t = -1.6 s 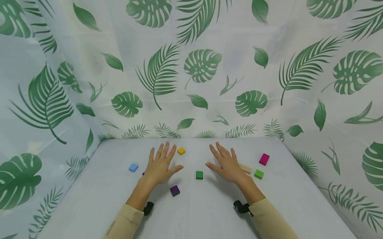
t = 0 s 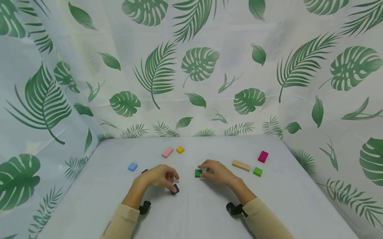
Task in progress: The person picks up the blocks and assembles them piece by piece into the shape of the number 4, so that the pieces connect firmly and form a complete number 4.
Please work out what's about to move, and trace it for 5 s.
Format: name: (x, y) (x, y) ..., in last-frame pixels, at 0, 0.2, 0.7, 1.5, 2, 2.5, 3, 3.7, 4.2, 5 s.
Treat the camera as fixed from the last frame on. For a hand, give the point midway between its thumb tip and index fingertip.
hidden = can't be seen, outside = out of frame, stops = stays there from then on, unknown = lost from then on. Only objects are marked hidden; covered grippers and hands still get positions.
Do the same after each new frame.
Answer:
dark purple square block: (175, 189) (175, 189) (177, 188) (182, 188) (183, 188) (186, 188) (188, 189) (192, 191) stops
left hand: (183, 185) (182, 187) (184, 188) (188, 187) (187, 187) (190, 186) (192, 187) (197, 189) (198, 191) (199, 191)
right hand: (206, 171) (205, 173) (205, 173) (206, 174) (206, 173) (206, 173) (207, 173) (206, 174) (205, 177) (204, 180)

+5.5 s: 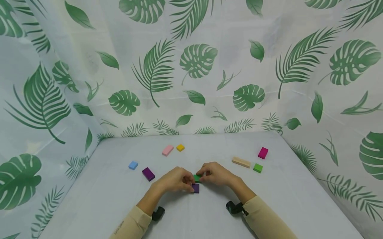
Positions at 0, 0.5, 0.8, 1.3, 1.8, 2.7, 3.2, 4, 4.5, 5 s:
right hand: (204, 178) (205, 177) (205, 177) (204, 178) (204, 179) (204, 179) (211, 169) (237, 158) (247, 157) (253, 157)

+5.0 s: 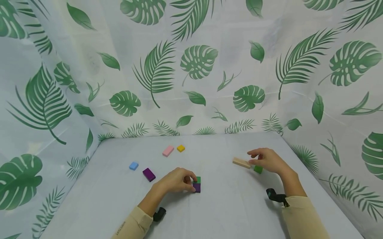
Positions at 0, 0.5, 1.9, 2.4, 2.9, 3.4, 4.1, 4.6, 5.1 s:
light green square block: (258, 169) (258, 169) (256, 170) (255, 170) (254, 171) (250, 172) (243, 171) (238, 170) (234, 169)
right hand: (254, 158) (258, 162) (262, 168) (262, 169) (261, 171) (256, 171) (249, 171) (245, 170) (240, 169)

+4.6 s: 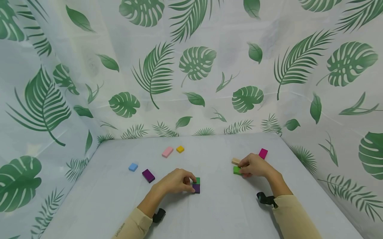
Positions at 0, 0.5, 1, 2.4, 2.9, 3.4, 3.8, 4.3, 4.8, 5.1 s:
light green square block: (237, 170) (233, 170) (225, 169) (208, 170) (206, 170) (205, 171) (202, 173) (199, 173) stops
right hand: (244, 170) (239, 170) (232, 169) (215, 170) (213, 170) (211, 171) (209, 172) (206, 172) stops

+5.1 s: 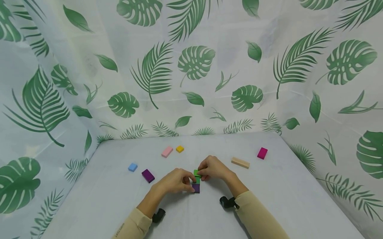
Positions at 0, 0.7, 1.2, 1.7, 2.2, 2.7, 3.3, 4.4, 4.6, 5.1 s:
right hand: (204, 173) (204, 173) (203, 174) (203, 174) (203, 175) (203, 173) (207, 165) (223, 156) (227, 156) (232, 155)

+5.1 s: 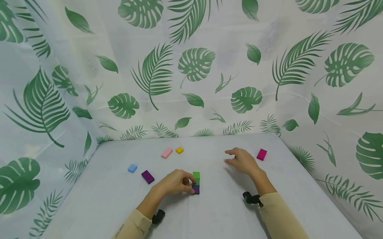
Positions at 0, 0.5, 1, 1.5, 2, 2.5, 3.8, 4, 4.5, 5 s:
right hand: (231, 156) (234, 155) (237, 157) (239, 158) (241, 160) (243, 162) (245, 163) (245, 163) (244, 163) (240, 163)

